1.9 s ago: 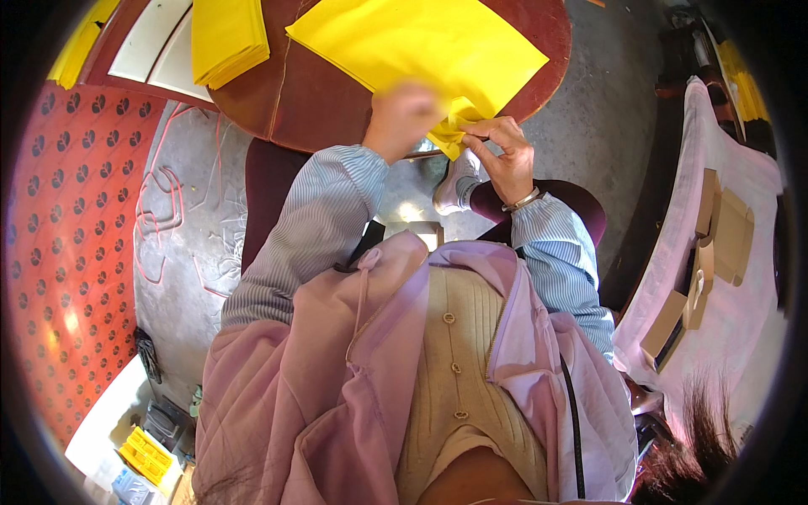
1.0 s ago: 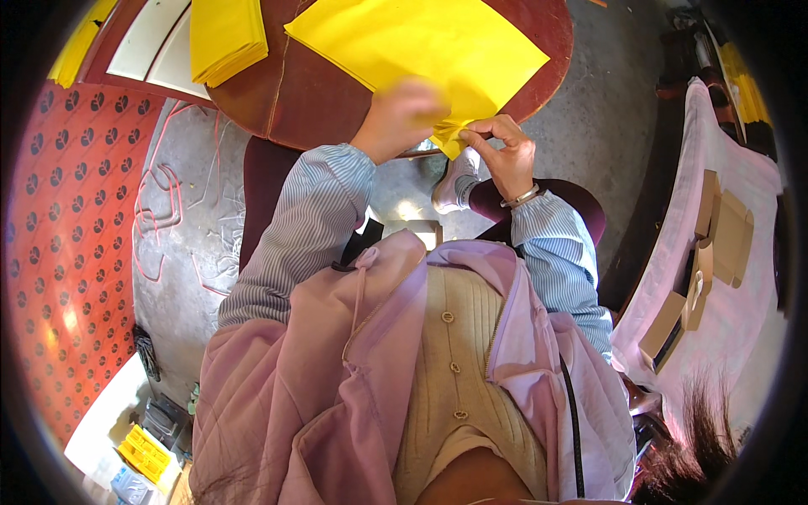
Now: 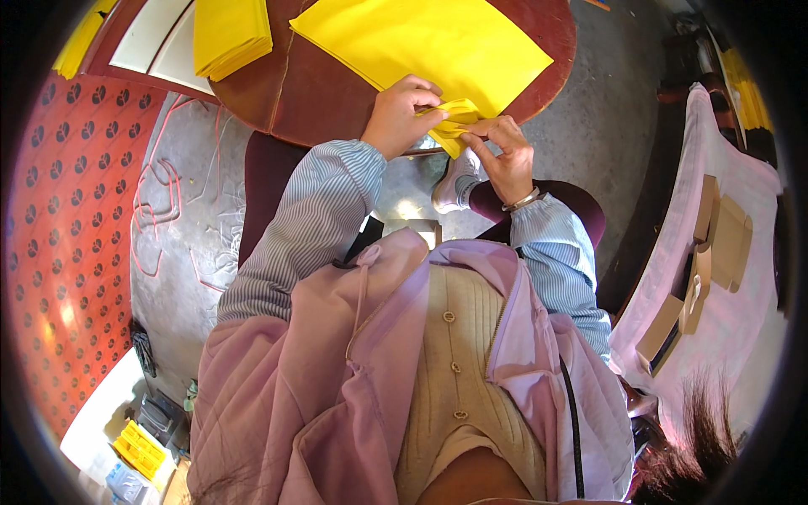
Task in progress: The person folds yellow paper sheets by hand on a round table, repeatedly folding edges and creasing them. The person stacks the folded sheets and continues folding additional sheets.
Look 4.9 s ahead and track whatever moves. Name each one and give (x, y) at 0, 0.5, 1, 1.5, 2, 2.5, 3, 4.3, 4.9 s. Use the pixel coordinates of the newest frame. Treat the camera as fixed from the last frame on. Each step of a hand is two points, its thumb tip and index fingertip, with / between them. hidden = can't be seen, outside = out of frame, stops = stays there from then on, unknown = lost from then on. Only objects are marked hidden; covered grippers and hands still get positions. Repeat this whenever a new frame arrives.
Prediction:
left hand: (442, 114)/(438, 105) (441, 125)/(442, 111) (445, 115)/(440, 105) (440, 122)/(443, 111) (446, 115)/(439, 106) (443, 117)/(438, 107) (443, 130)/(443, 124) (442, 115)/(438, 108) (438, 122)/(439, 109)
right hand: (465, 139)/(469, 129) (464, 135)/(470, 128) (466, 139)/(471, 129) (466, 136)/(472, 129) (467, 141)/(472, 130) (465, 142)/(471, 134) outside (469, 151)/(468, 136) (465, 139)/(470, 131)

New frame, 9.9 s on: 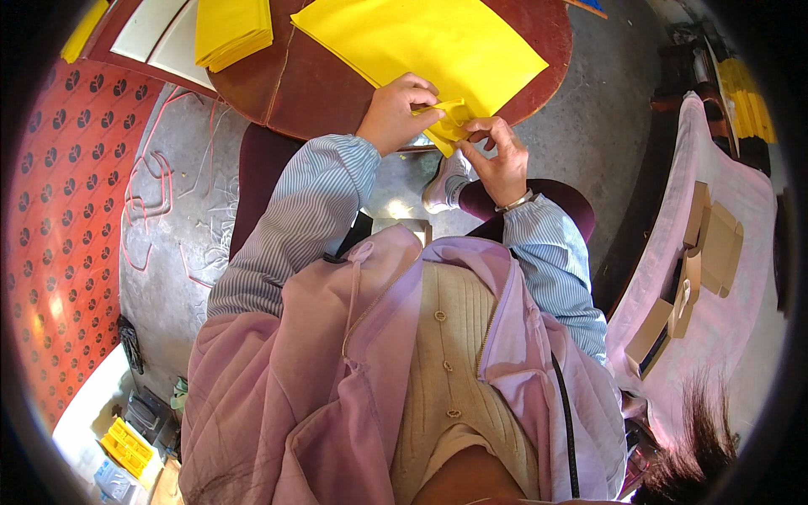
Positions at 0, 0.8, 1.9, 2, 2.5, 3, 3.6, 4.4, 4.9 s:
stack of flat yellow paper sheets: (446, 146) (446, 146) (446, 146) (446, 146) (446, 146) (446, 146) (446, 146) (459, 138) (449, 128)
left hand: (439, 116)/(433, 105) (427, 119)/(440, 108) (429, 125)/(441, 111) (429, 126)/(441, 111) (431, 127)/(436, 115) (431, 124)/(436, 113) (435, 136)/(441, 114) (454, 128)/(457, 108) (424, 76)/(433, 68)
right hand: (459, 143)/(470, 130) (457, 138)/(464, 132) (455, 139)/(463, 132) (455, 139)/(463, 133) (456, 138)/(464, 132) (457, 138)/(463, 132) (453, 139)/(457, 131) (469, 123)/(470, 105) (515, 127)/(499, 105)

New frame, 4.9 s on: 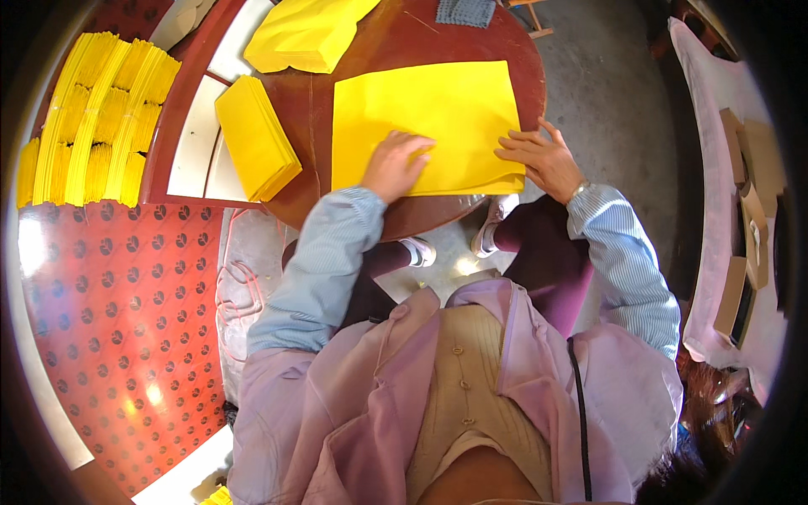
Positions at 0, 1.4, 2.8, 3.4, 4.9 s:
stack of flat yellow paper sheets: (467, 189) (425, 172) stops
left hand: (427, 155)/(432, 145) (353, 176)/(348, 158) (343, 153)/(317, 136) (343, 155)/(315, 135) (412, 137)/(376, 110)
right hand: (524, 163)/(501, 150) (516, 162)/(516, 139) (512, 142)/(525, 113) (514, 146)/(526, 115) (416, 154)/(413, 123)

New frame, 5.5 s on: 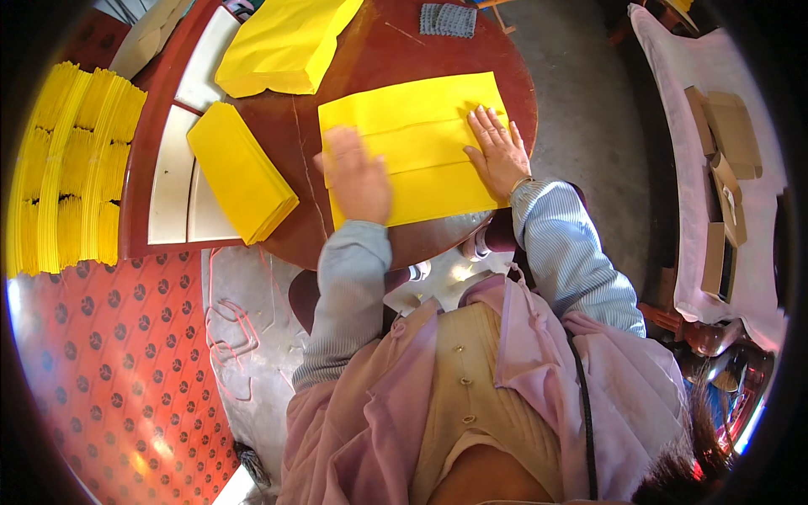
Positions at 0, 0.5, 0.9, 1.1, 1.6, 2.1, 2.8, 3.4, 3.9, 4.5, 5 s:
batch of yellow paper sheets: (414, 134) (415, 138) (412, 135) (408, 135) (413, 121) (417, 160) (426, 165) (425, 174) (417, 157) stops
left hand: (387, 160)/(363, 132) (392, 165)/(359, 130) (373, 169)/(337, 152) (365, 178)/(350, 172) (397, 138)/(382, 126) (394, 126)/(401, 97) (454, 161)/(457, 128) (375, 192)/(381, 176) (350, 206)/(333, 178) (352, 197)/(317, 176) (344, 198)/(303, 173)
right hand: (465, 147)/(471, 116) (461, 152)/(471, 115) (454, 151)/(466, 114) (452, 150)/(463, 113) (465, 130)/(472, 97) (483, 137)/(468, 123) (513, 187)/(524, 144) (512, 165)/(496, 150) (514, 149)/(509, 138) (512, 153)/(510, 123) (513, 153)/(510, 118)

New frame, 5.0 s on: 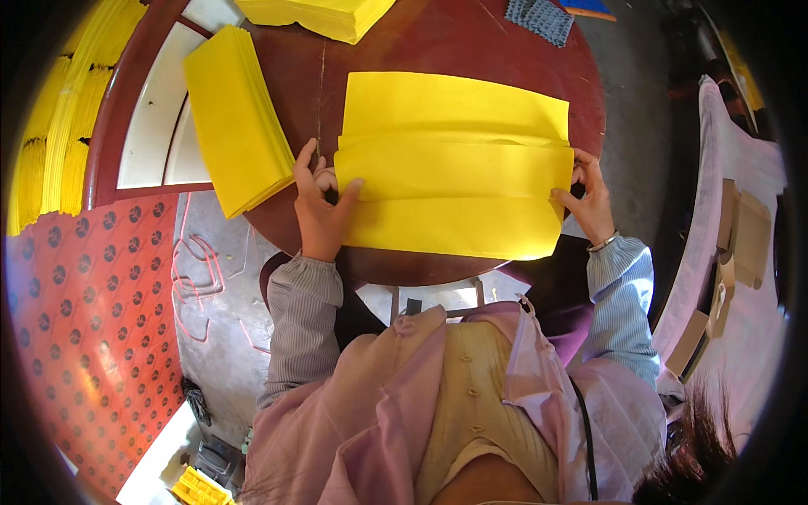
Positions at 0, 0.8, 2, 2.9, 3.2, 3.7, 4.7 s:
batch of yellow paper sheets: (454, 167) (455, 167) (457, 146) (455, 156) (460, 156) (456, 142) (457, 147)
right hand: (555, 190)/(567, 151) (554, 191)/(566, 144) (505, 154)/(515, 123) (484, 170)/(486, 133) (478, 190)/(479, 171) (488, 171)/(493, 164) (507, 180)/(507, 167)

